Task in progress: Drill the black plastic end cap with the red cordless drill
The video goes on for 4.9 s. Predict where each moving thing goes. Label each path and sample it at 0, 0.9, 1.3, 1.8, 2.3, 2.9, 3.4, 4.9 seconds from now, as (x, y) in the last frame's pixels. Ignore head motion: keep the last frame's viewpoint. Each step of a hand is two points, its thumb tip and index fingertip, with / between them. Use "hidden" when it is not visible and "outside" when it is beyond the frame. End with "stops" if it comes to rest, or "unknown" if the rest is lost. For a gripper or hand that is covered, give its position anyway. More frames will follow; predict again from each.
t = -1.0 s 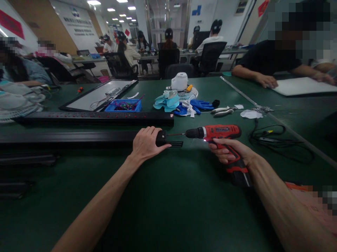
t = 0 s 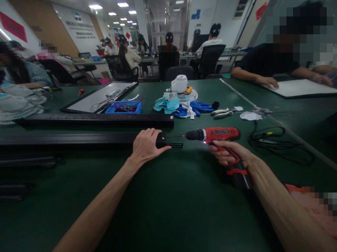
red cordless drill: (221, 140) (221, 140) (221, 140) (225, 140) (235, 139) (230, 139) (223, 144) (218, 145)
thin copper-coloured drill bit: (175, 137) (175, 136) (175, 136) (175, 134) (177, 127) (179, 119) (166, 151) (170, 147)
left hand: (171, 147)/(162, 134) (171, 147)/(162, 134) (171, 147)/(163, 133) (169, 142)/(170, 130) (183, 137)/(183, 135) (174, 121)/(176, 121) (164, 151)/(162, 148) (164, 151)/(163, 146)
right hand: (214, 142)/(217, 149) (214, 143)/(216, 150) (213, 143)/(214, 148) (218, 142)/(217, 148) (229, 134)/(228, 135) (224, 135)/(216, 133) (219, 147)/(203, 147) (216, 149)/(206, 151)

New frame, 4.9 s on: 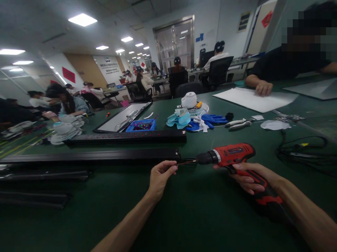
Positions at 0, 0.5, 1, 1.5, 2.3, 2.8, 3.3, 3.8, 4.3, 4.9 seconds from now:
red cordless drill: (234, 161) (235, 161) (235, 160) (235, 160) (235, 161) (233, 162) (244, 159) (246, 158) (242, 158) (240, 158)
thin copper-coloured drill bit: (183, 163) (185, 162) (183, 162) (184, 163) (185, 164) (181, 162) (192, 151) (194, 151) (192, 154) (191, 154)
left hand: (178, 167)/(176, 162) (177, 165)/(176, 163) (176, 166)/(175, 163) (176, 167)/(175, 163) (176, 168)/(174, 165) (174, 166)/(171, 161) (183, 165)/(180, 142) (185, 163)/(182, 150) stops
right hand: (232, 165)/(222, 168) (232, 166)/(223, 169) (232, 165)/(220, 168) (232, 166)/(216, 167) (231, 167)/(214, 168) (229, 168)/(213, 169) (239, 163)/(222, 162) (238, 161)/(228, 163) (235, 161)/(225, 164) (233, 162)/(229, 166)

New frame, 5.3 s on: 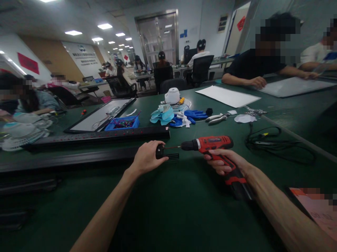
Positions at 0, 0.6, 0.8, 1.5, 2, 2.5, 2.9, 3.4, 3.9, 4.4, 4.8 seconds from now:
red cordless drill: (216, 149) (216, 149) (216, 149) (215, 147) (214, 147) (215, 147) (215, 148) (215, 144) stops
right hand: (208, 151)/(209, 157) (209, 151)/(211, 157) (208, 151)/(210, 157) (208, 150)/(211, 156) (208, 149)/(202, 154) (207, 151)/(203, 156) (207, 151)/(210, 157) (207, 149)/(208, 155) (207, 149)/(212, 156) (207, 146)/(204, 152) (207, 147)/(209, 154)

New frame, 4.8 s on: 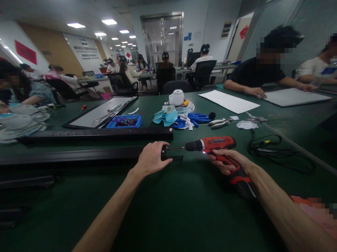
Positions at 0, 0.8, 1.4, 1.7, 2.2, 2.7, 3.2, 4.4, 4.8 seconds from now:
red cordless drill: (220, 149) (219, 151) (220, 151) (221, 153) (220, 153) (220, 152) (219, 153) (223, 232) (247, 237)
thin copper-coloured drill bit: (175, 149) (175, 149) (176, 148) (177, 150) (175, 149) (176, 149) (175, 150) (181, 143) (192, 140)
left hand: (171, 159)/(169, 146) (171, 160)/(169, 146) (171, 159)/(170, 146) (171, 160)/(169, 146) (171, 159)/(170, 146) (171, 159)/(170, 146) (171, 160)/(170, 146) (185, 219)/(184, 190) (186, 228)/(190, 199)
right hand: (212, 151)/(214, 158) (213, 154)/(211, 159) (213, 153)/(211, 159) (212, 156)/(213, 162) (212, 155)/(214, 161) (212, 155)/(214, 162) (212, 155)/(215, 161) (228, 217)/(212, 190) (217, 215)/(224, 223)

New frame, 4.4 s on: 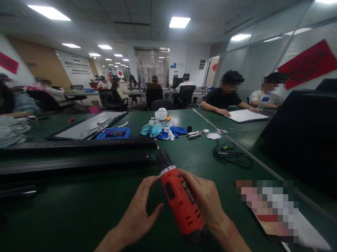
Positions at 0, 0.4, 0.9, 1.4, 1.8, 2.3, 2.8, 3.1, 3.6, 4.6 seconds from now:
red cordless drill: (179, 196) (192, 196) (177, 203) (193, 189) (193, 181) (190, 180) (188, 181) (188, 181) (189, 178) (189, 157)
thin copper-coloured drill bit: (156, 143) (164, 142) (157, 144) (151, 149) (167, 145) (165, 144) (158, 145) (156, 145) (157, 145) (157, 153)
left hand: (159, 202)/(160, 179) (161, 210)/(164, 188) (161, 216)/(161, 191) (162, 221)/(167, 197) (171, 244)/(192, 232) (170, 237)/outside (170, 241)/(185, 235) (171, 246)/(184, 230) (174, 244)/(185, 228) (153, 162)/(151, 150)
right hand: (184, 188)/(174, 171) (177, 188)/(181, 191) (177, 193)/(175, 168) (178, 194)/(170, 196) (187, 176)/(176, 164) (183, 179)/(173, 166) (182, 182)/(171, 167) (186, 175)/(170, 169) (185, 174)/(171, 170) (185, 156)/(181, 163)

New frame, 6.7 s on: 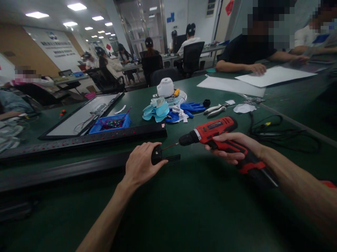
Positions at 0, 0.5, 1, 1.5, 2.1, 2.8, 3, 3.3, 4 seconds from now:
red cordless drill: (218, 137) (219, 145) (220, 145) (220, 145) (220, 145) (220, 145) (220, 147) (223, 149) (222, 151)
thin copper-coloured drill bit: (168, 147) (169, 148) (169, 149) (169, 149) (169, 148) (170, 149) (170, 149) (172, 150) (173, 152)
right hand: (213, 140)/(208, 149) (213, 148)/(216, 155) (213, 149)/(215, 152) (214, 149)/(216, 154) (213, 149)/(216, 156) (213, 146)/(207, 156) (212, 142)/(201, 157) (213, 143)/(201, 159) (214, 145)/(204, 164)

